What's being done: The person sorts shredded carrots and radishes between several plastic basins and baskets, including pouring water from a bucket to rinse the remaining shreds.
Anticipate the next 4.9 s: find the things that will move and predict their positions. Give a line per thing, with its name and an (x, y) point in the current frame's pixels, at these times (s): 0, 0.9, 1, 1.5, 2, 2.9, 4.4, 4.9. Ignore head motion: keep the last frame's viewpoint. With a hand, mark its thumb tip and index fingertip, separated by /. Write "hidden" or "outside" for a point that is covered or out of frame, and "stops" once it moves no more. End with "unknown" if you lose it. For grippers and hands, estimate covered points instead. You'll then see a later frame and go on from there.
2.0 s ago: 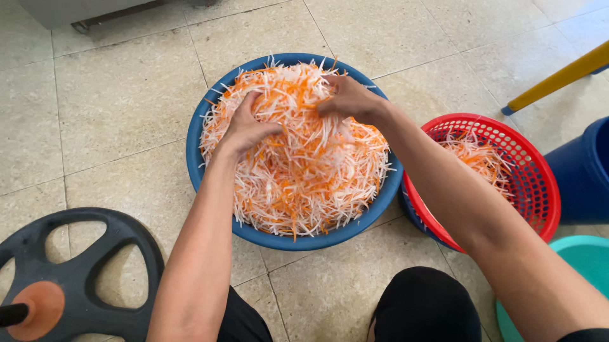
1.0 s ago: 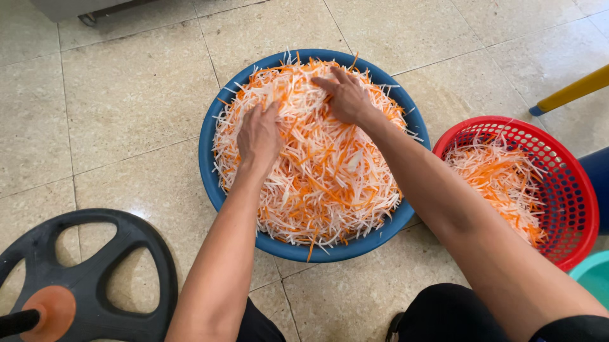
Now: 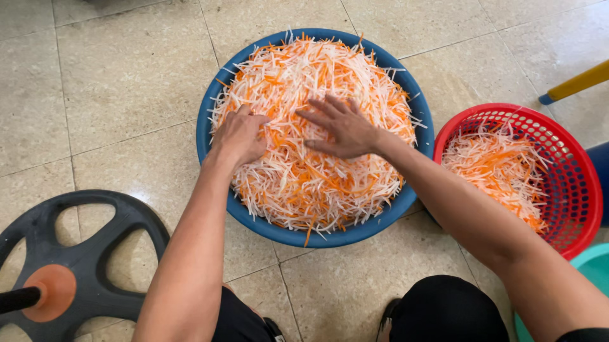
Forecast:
bunch of shredded carrot and radish: (495, 176) (495, 176) (495, 176) (495, 176) (520, 176) (504, 190) (574, 169) (606, 161)
left hand: (262, 138)/(268, 118) (298, 102)/(302, 94) (315, 109)/(317, 94) (503, 163)/(517, 135) (514, 164)/(486, 141) (537, 181)/(514, 182) outside/(598, 165) outside
right hand: (307, 149)/(297, 112) (343, 159)/(333, 145) (369, 149)/(357, 135) (515, 251)/(514, 185) (505, 214)/(514, 167) (519, 163)/(520, 156) outside/(607, 148) outside

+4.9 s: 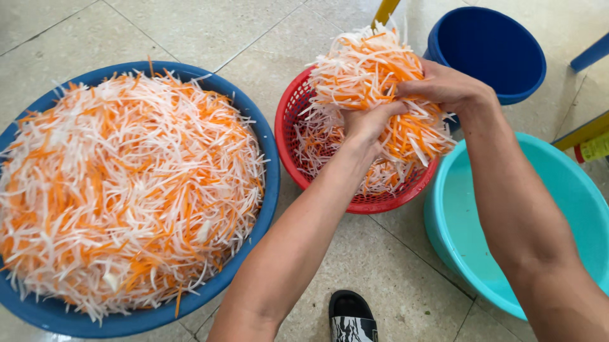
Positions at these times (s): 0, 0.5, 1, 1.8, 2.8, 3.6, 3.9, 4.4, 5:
bunch of shredded carrot and radish: (379, 90) (266, 75) (95, 155) (96, 179) hidden hidden hidden hidden hidden
left hand: (405, 107)/(387, 82) (293, 90)/(270, 61) (96, 154)/(117, 146) (23, 188)/(4, 202) (76, 219)/(77, 193) (61, 226)/(59, 186) (23, 185)/(29, 167) (256, 134)/(256, 140) (310, 171)/(304, 181)
right hand: (396, 92)/(384, 73) (275, 74)/(260, 44) (88, 149)/(80, 115) (46, 155)/(39, 103) (122, 147)/(106, 122) (104, 282)/(70, 255) (89, 260)/(56, 227) (334, 130)/(337, 119) (429, 128)/(429, 123)

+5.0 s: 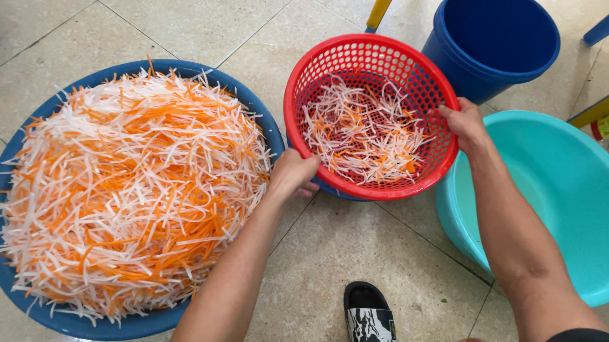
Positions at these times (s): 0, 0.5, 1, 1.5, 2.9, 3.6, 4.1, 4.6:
red perforated plastic basket: (371, 117) (350, 76) outside outside outside outside outside outside
left hand: (319, 156)/(313, 167) (276, 130)/(256, 125) outside outside outside outside outside outside
right hand: (439, 105)/(439, 101) (439, 70)/(444, 64) (162, 13)/(174, 15) outside/(105, 9) outside outside (5, 73)/outside (31, 182)/(22, 156)

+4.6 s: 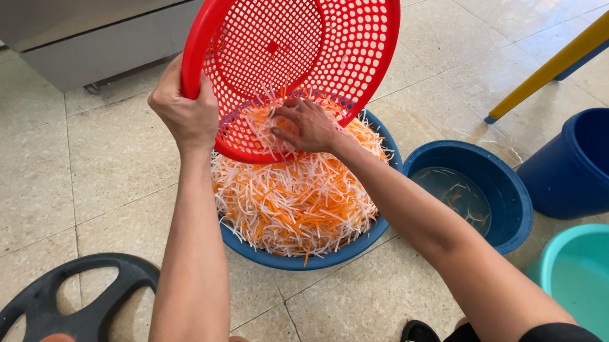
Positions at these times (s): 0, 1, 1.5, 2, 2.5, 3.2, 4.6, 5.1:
red perforated plastic basket: (290, 57) (279, 48) (304, 46) (287, 41) (293, 36) (285, 37) (268, 26) (239, 30)
left hand: (197, 70)/(195, 47) (181, 59)/(177, 37) (201, 57)/(202, 38) (188, 56)/(184, 30) (207, 64)/(195, 25) (193, 63)/(180, 21) (158, 50)/(146, 13) (134, 57)/(137, 55)
right hand: (273, 134)/(272, 118) (319, 67)/(317, 59) (270, 73)/(285, 62) (297, 77)/(300, 71) (251, 107)/(253, 105) (277, 123)/(274, 112) (415, 53)/(403, 55) (358, 71)/(363, 67)

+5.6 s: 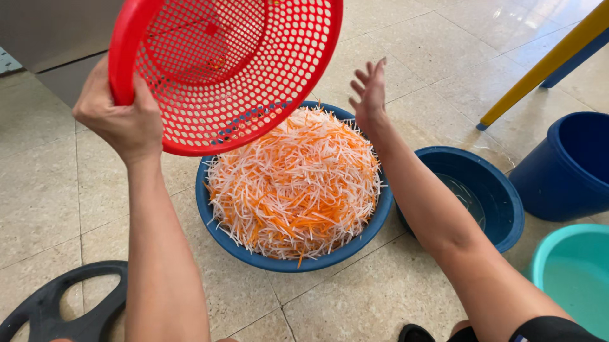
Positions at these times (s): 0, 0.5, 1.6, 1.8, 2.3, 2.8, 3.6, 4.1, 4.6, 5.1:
red perforated plastic basket: (224, 49) (299, 51) outside outside outside outside outside outside outside outside
small blue plastic basin: (462, 199) (462, 199) (462, 199) (462, 199) (457, 195) (488, 170) (481, 143) (532, 114) outside outside
right hand: (383, 60)/(371, 59) (385, 83)/(377, 71) outside (529, 213)/(559, 224) (471, 247)/(468, 245) (501, 232)/(503, 231) outside outside outside outside

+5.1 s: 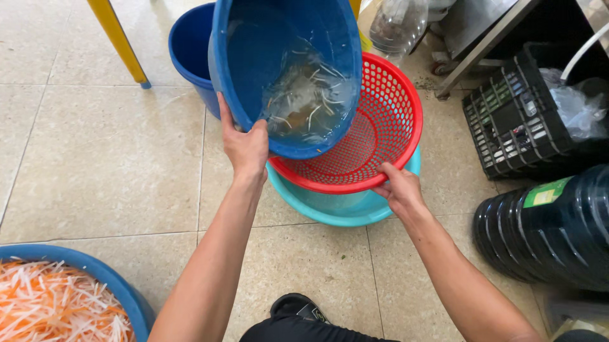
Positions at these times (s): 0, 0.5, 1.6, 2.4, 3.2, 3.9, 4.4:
red perforated plastic basket: (352, 128) (355, 130) (352, 130) (351, 117) (351, 123) (353, 132) (320, 153)
small blue plastic basin: (285, 68) (300, 66) (383, 66) (309, 54) (284, 60) (208, 19) (213, 28)
left hand: (260, 122)/(217, 92) (280, 120)/(240, 79) (325, 120)/(350, 90) (277, 113)/(287, 73) (255, 124)/(233, 72) (222, 64)/(182, 62) (185, 151)/(181, 141)
right hand: (382, 166)/(378, 165) (386, 168)/(383, 166) (390, 156)/(386, 153) (391, 159)/(388, 157) (391, 164)/(388, 163) (404, 173)/(402, 172) (392, 183)/(386, 182)

